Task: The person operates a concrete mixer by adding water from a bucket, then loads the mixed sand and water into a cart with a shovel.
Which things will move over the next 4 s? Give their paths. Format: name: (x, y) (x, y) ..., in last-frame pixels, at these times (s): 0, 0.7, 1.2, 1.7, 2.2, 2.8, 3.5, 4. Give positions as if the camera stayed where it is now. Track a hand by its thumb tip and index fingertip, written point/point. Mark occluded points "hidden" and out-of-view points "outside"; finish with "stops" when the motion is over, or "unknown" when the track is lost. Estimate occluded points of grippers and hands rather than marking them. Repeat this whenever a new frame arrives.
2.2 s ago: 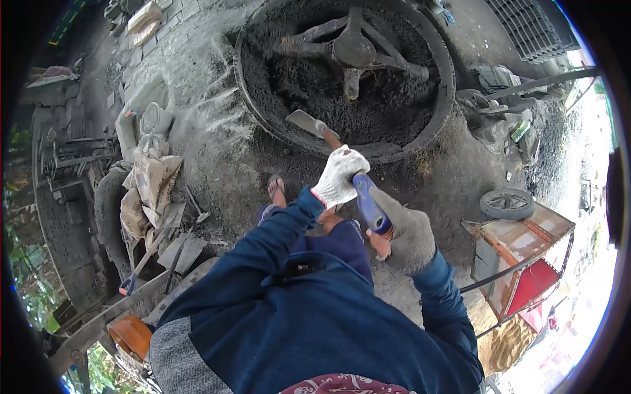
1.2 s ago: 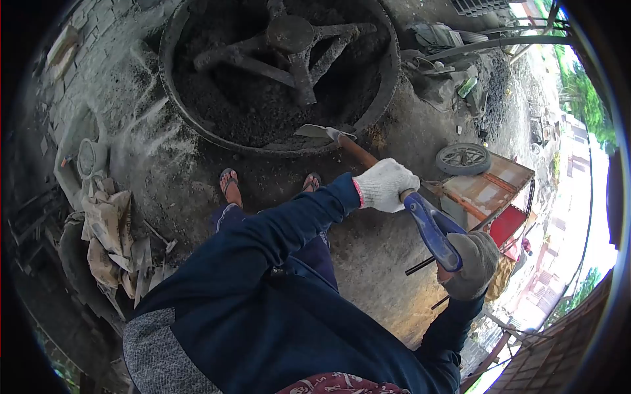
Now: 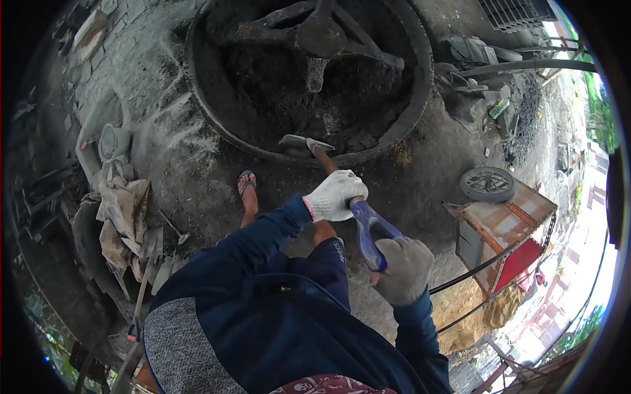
shovel with blue D-grip and wooden shaft: (335, 175) (331, 200) (358, 217) (306, 212) (225, 159) (350, 233) (382, 242) (316, 191)
left hand: (355, 209)/(360, 201) (373, 234)/(373, 226) (396, 257)/(398, 250) (359, 258)/(361, 252) (236, 174)/(238, 173) (376, 264)/(381, 257) (418, 279)/(418, 270) (326, 210)/(333, 205)
right hand: (370, 268)/(381, 247) (412, 301)/(426, 296) (431, 326)/(451, 321) (390, 345)/(415, 340) (227, 204)/(235, 191) (373, 341)/(391, 328) (433, 359)/(457, 350) (330, 248)/(335, 239)

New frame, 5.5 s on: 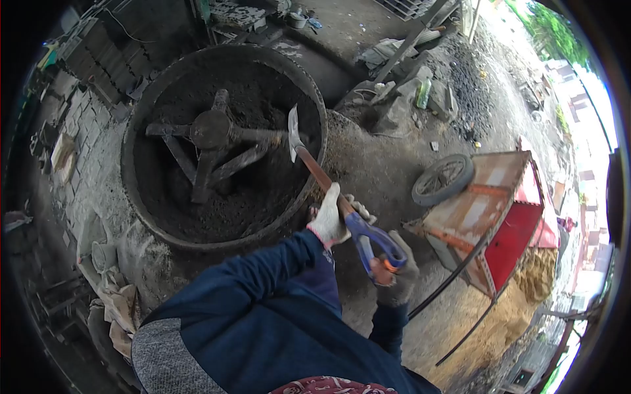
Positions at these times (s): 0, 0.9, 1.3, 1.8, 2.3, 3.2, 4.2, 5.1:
shovel with blue D-grip and wooden shaft: (328, 187) (344, 172) (264, 283) (250, 342) (272, 342) (280, 335) (281, 339) (269, 361)
left hand: (338, 183)/(350, 198) (325, 168)/(337, 177) (223, 260)/(227, 265) (223, 338)/(231, 337) (240, 344)/(249, 341) (249, 342)/(256, 339) (255, 347)/(260, 341) (248, 366)/(253, 360)
right hand: (373, 257)/(393, 233) (405, 199)/(404, 175) (352, 290)/(353, 262) (286, 327)/(281, 299) (311, 307)/(306, 285) (323, 293)/(316, 273) (307, 303)/(297, 281) (279, 347)/(262, 330)

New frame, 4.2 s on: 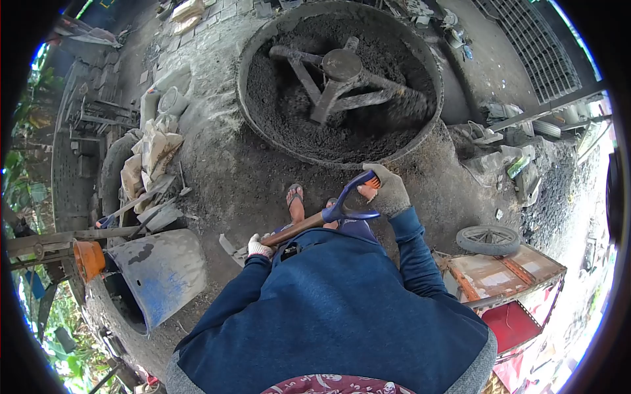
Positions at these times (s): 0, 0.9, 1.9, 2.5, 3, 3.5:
shovel with blue D-grip and wooden shaft: (293, 230) (265, 241) (207, 306) (199, 322) (198, 331) (195, 335)
orange plastic bucket: (89, 260) (89, 260) (89, 260) (89, 260) (83, 265) (120, 307)
left hand: (254, 234)/(263, 233) (232, 246)/(241, 245) (199, 311)/(201, 309) (191, 321)/(193, 320) (195, 331)/(197, 328) (190, 333)/(193, 332)
right hand: (361, 189)/(367, 167) (311, 202)/(311, 178) (236, 210)/(240, 209) (100, 262)/(104, 260) (82, 259)/(84, 257) (109, 301)/(107, 296)

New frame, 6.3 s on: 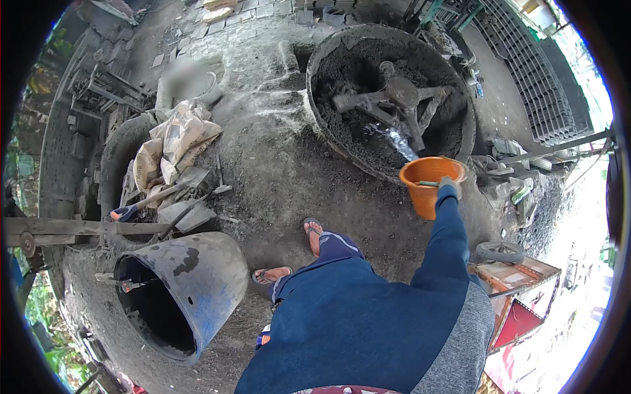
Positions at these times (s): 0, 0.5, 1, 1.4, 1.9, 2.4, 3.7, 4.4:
shovel with blue D-grip and wooden shaft: hidden hidden (277, 346) (267, 348) (252, 351) (235, 353) (375, 251) (537, 223)
orange plastic bucket: (432, 186) (266, 187) (110, 239) (101, 259) stops
right hand: (445, 176)/(449, 184) (294, 186)/(296, 191) (127, 229)/(133, 233) (101, 258)/(107, 259) (121, 307)/(125, 300) (233, 366)/(221, 361) (460, 275)/(457, 257) (541, 257)/(544, 252)

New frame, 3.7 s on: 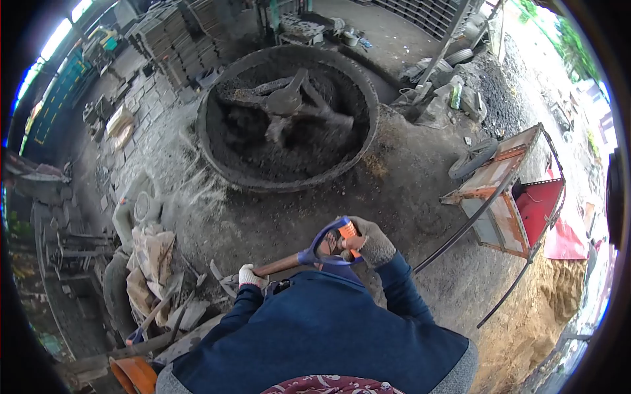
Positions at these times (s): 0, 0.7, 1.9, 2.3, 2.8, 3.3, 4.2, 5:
shovel with blue D-grip and wooden shaft: (278, 266) (432, 109) (478, 97) (482, 93) (479, 79) (468, 69) (463, 67) (468, 74)
left hand: (251, 262)/(255, 263) (371, 144)/(368, 149) (403, 120)/(399, 125) (414, 84)/(413, 89) (421, 69)/(419, 71) (425, 79)/(425, 83) (415, 81)/(413, 82) (418, 81)/(414, 80)
right hand: (347, 243)/(339, 225) (470, 137)/(474, 128) (500, 94)/(501, 91) (505, 86)/(506, 87) (498, 74)/(499, 75) (482, 58)/(483, 55) (474, 51)/(475, 51) (478, 55)/(480, 55)

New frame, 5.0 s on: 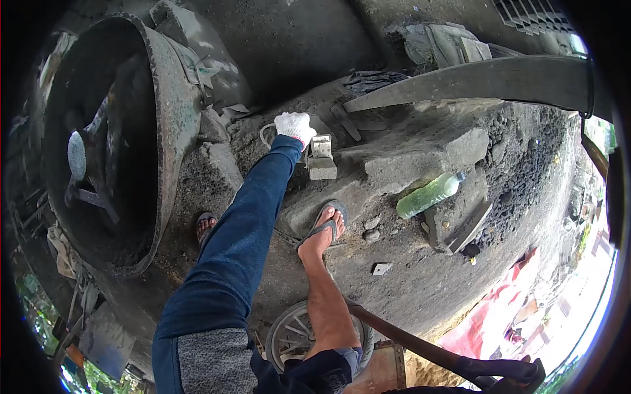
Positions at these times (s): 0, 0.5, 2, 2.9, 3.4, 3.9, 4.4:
shovel with blue D-grip and wooden shaft: (414, 345) (408, 339) (413, 346) outside outside outside outside
left hand: (313, 132)/(303, 124) (309, 129)/(305, 125) (305, 131)/(304, 127) (216, 389)/(210, 372) outside outside outside
right hand: (533, 352)/(535, 359) (535, 349)/(539, 356) (535, 358)/(534, 356) outside outside outside outside

